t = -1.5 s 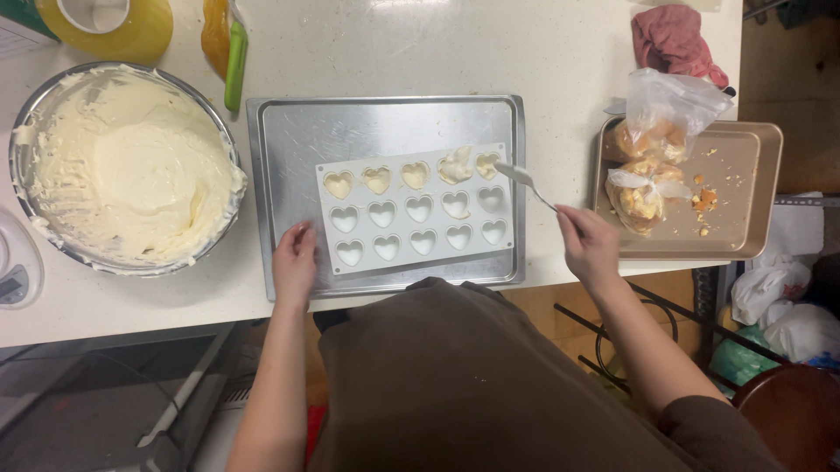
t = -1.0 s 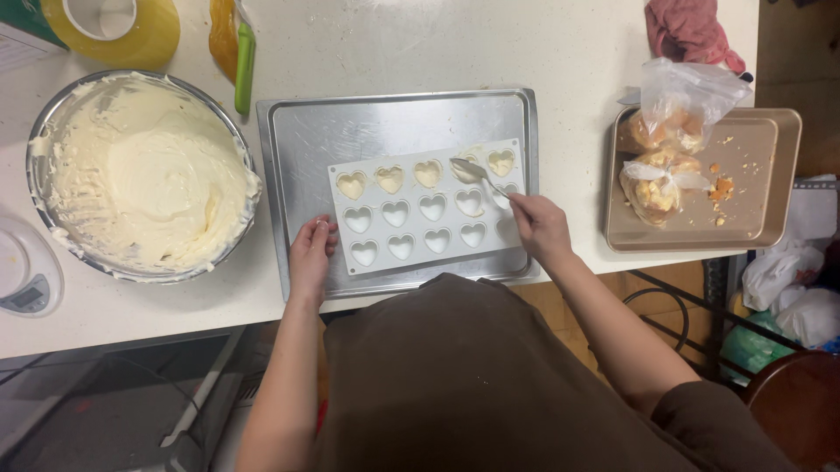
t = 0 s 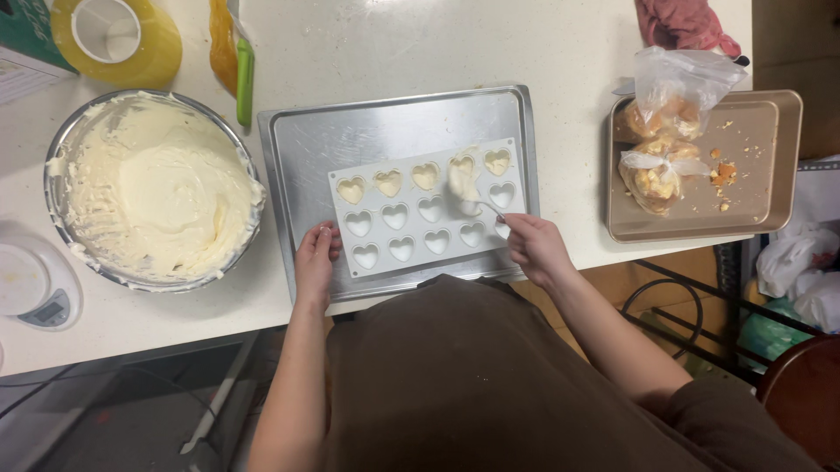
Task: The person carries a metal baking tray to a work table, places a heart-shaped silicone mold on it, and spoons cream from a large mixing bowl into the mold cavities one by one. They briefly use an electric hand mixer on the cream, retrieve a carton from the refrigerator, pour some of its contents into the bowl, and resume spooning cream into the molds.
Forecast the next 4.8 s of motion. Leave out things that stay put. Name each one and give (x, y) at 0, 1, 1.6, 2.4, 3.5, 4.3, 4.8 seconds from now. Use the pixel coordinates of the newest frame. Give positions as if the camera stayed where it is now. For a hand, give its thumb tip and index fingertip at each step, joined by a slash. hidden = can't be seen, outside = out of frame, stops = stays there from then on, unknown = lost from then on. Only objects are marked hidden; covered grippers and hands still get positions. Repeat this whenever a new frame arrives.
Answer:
metal spoon: (483, 202) (548, 200) (492, 166) (500, 158) (518, 150) (500, 186) (483, 194)
left hand: (326, 230)/(333, 224) (338, 235)/(338, 237) (345, 237)/(347, 240) stops
right hand: (514, 216)/(505, 220) (569, 228)/(566, 220) (515, 164)/(518, 172) (528, 156)/(528, 156) (541, 150)/(543, 147) (525, 214)/(518, 200) (500, 213)/(497, 205)

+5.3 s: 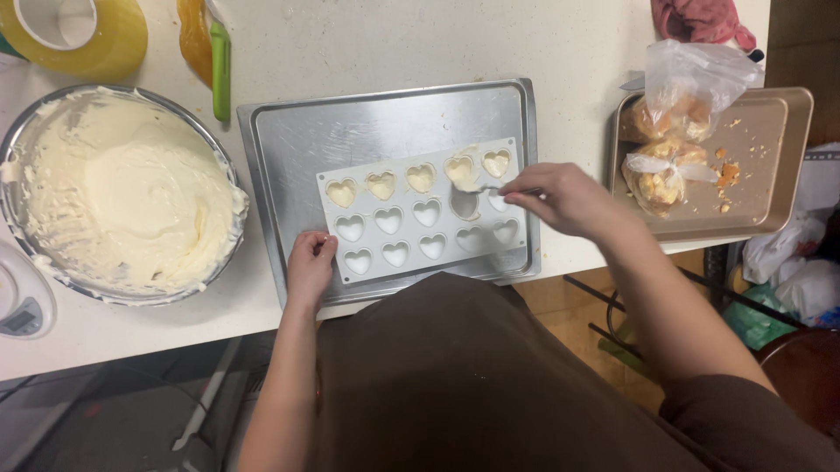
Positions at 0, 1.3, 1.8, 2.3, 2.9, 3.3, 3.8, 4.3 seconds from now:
metal spoon: (486, 189) (494, 167) (511, 167) (491, 175) (495, 162) (487, 160) (498, 151) (506, 141)
left hand: (333, 238)/(334, 244) outside (281, 415)/(338, 398) (311, 230)/(315, 220) (313, 230)/(317, 219) (318, 232)/(321, 220) (316, 232)/(318, 222) (308, 232)/(310, 221)
right hand: (508, 200)/(505, 193) (533, 168)/(516, 171) (556, 167)/(539, 174) (517, 169)/(506, 176) (539, 155)/(527, 167) (522, 148)/(509, 162) (522, 139)/(516, 143) (536, 114)/(530, 126)

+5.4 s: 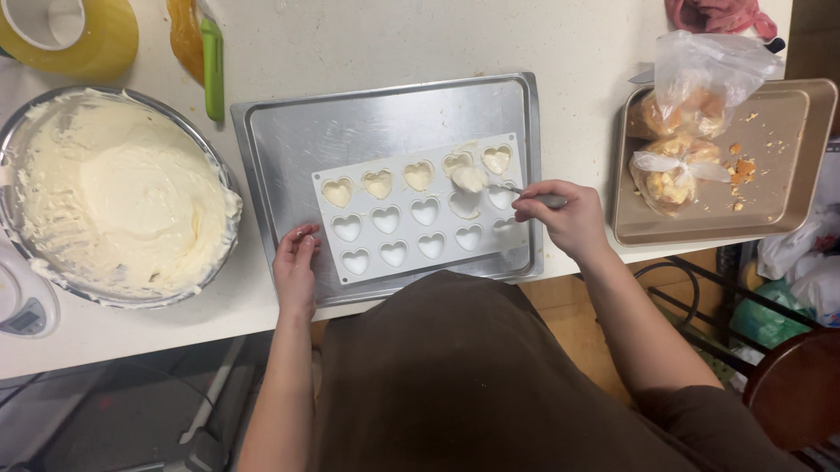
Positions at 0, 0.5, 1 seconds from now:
metal spoon: (496, 186) (478, 180) (472, 190)
right hand: (522, 204)/(522, 199) (502, 185)/(495, 188) (479, 212)/(482, 206)

